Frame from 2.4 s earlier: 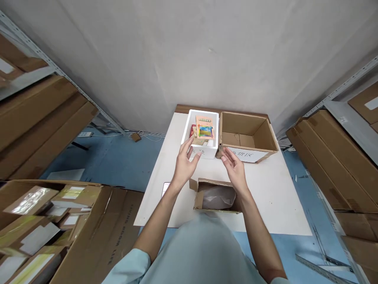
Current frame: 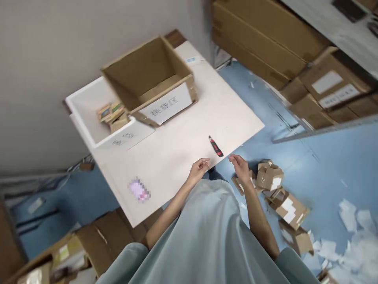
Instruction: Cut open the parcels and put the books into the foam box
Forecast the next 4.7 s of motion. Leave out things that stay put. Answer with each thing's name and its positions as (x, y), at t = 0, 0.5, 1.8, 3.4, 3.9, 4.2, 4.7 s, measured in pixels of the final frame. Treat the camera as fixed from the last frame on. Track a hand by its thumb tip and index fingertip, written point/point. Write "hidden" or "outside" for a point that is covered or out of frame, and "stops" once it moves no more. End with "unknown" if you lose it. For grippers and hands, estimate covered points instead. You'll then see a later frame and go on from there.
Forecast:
small cardboard parcel with yellow tape: hidden hidden (50, 279) outside (51, 258) (120, 190) (155, 183)
left hand: (210, 163)/(210, 161) (141, 207)/(146, 201) outside outside (58, 282)/(41, 273) (127, 214)/(113, 201) (152, 204)/(152, 195)
right hand: (231, 157)/(229, 157) (171, 171)/(177, 168) (55, 280)/(68, 267) outside (45, 276)/(47, 254) (122, 206)/(128, 189) (163, 186)/(169, 181)

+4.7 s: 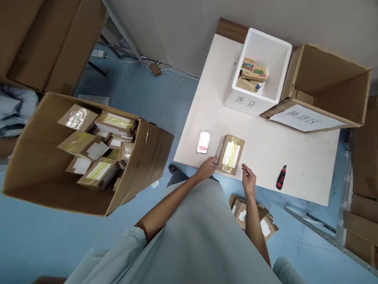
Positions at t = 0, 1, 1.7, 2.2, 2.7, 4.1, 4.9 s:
small cardboard parcel with yellow tape: (83, 146) (83, 146) (89, 151) (61, 158) (158, 146) (245, 156) (245, 156)
left hand: (216, 167)/(219, 159) (90, 179)/(93, 176) (76, 151)/(75, 152) (31, 168)/(29, 160) (140, 161)/(148, 157) (136, 171)/(143, 168) (104, 181)/(88, 176)
right hand: (243, 168)/(240, 165) (89, 163)/(103, 161) (100, 158)/(104, 155) (89, 156)/(103, 149) (172, 139)/(181, 130) (156, 159)/(159, 154) (97, 184)/(98, 183)

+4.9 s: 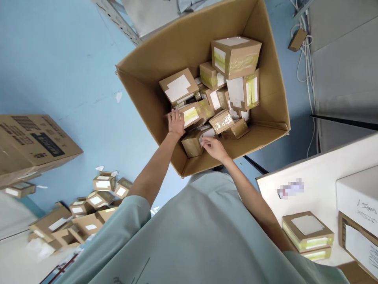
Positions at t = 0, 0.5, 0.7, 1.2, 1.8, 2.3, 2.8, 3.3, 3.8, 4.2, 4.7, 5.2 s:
small cardboard parcel with yellow tape: (313, 253) (313, 253) (313, 253) (313, 253) (312, 252) (329, 256) (342, 258) (343, 262) stops
small cardboard parcel with yellow tape: (307, 231) (307, 231) (307, 231) (307, 231) (307, 233) (321, 238) (336, 241) stops
small cardboard parcel with yellow tape: (191, 115) (205, 115) (246, 132) (332, 220) (308, 222) (320, 225) (337, 233) (320, 235) (305, 227) (297, 225) (305, 223) (304, 227)
left hand: (191, 132)/(183, 112) (199, 136)/(194, 109) (229, 153)/(236, 119) (307, 225)/(329, 213) (302, 233)/(304, 217) (313, 235)/(319, 220) (330, 244)/(331, 230) (302, 240)/(297, 228) (305, 225)/(305, 205) (289, 223)/(294, 209) (295, 223)/(297, 210) (292, 227)/(293, 214)
right hand: (201, 143)/(198, 140) (220, 148)/(217, 144) (244, 158)/(241, 151) (317, 248)/(312, 233) (301, 252)/(299, 250) (314, 250)/(313, 253) (328, 253)/(325, 254) (332, 256)/(341, 248) (305, 245)/(304, 235) (297, 243)/(292, 231) (310, 243)/(299, 229) (305, 249)/(299, 235)

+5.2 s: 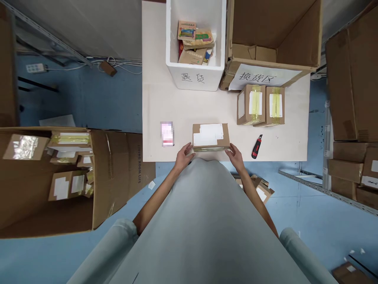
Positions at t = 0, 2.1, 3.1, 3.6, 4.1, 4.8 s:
small cardboard parcel with yellow tape: (211, 136) (211, 142) (218, 146) (211, 143) (199, 143) (224, 140)
left hand: (195, 153)/(192, 142) (199, 154)/(196, 148) (211, 165)/(218, 153) (194, 147)/(193, 143) unknown

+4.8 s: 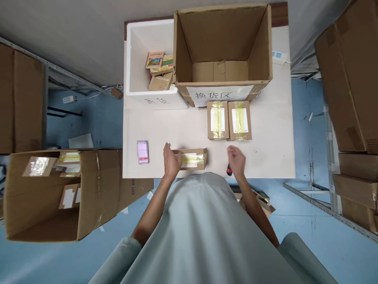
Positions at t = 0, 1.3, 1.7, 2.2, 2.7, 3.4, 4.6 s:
small cardboard parcel with yellow tape: (190, 159) (188, 160) (189, 161) (178, 163) (178, 162) (179, 162) (183, 163)
red and black utility knife: (229, 170) (229, 160) (206, 165) (192, 162) (158, 168) (155, 164) (195, 168)
left hand: (181, 153)/(174, 144) (167, 156)/(164, 149) (170, 163)/(173, 156) (160, 165)/(163, 156) (162, 165)/(162, 157) (162, 165)/(165, 157) (165, 165)/(168, 158)
right hand: (228, 149)/(228, 147) (228, 162)/(237, 157) (213, 158)/(213, 162) (199, 163)/(202, 162) (163, 168)/(173, 165) (164, 165)/(172, 161) (204, 167)/(205, 164)

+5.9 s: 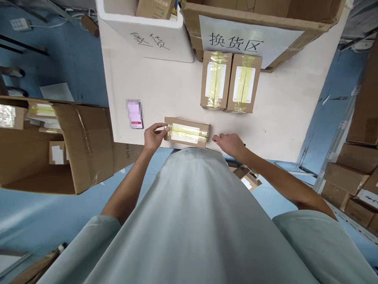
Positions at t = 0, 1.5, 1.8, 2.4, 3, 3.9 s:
small cardboard parcel with yellow tape: (187, 133) (161, 134) (151, 134) (150, 136) (154, 134) (152, 138)
red and black utility knife: (217, 140) (185, 141) (171, 143) (159, 144) (143, 144) (144, 146)
left hand: (171, 128)/(166, 126) (145, 135)/(148, 123) (135, 121)/(141, 119) (140, 130)/(141, 126) (143, 129)/(143, 125) (142, 132)/(143, 130)
right hand: (218, 140)/(218, 140) (174, 141)/(184, 141) (161, 142)/(170, 144) (149, 145)/(162, 137) (137, 146)/(148, 134) (145, 160)/(150, 145)

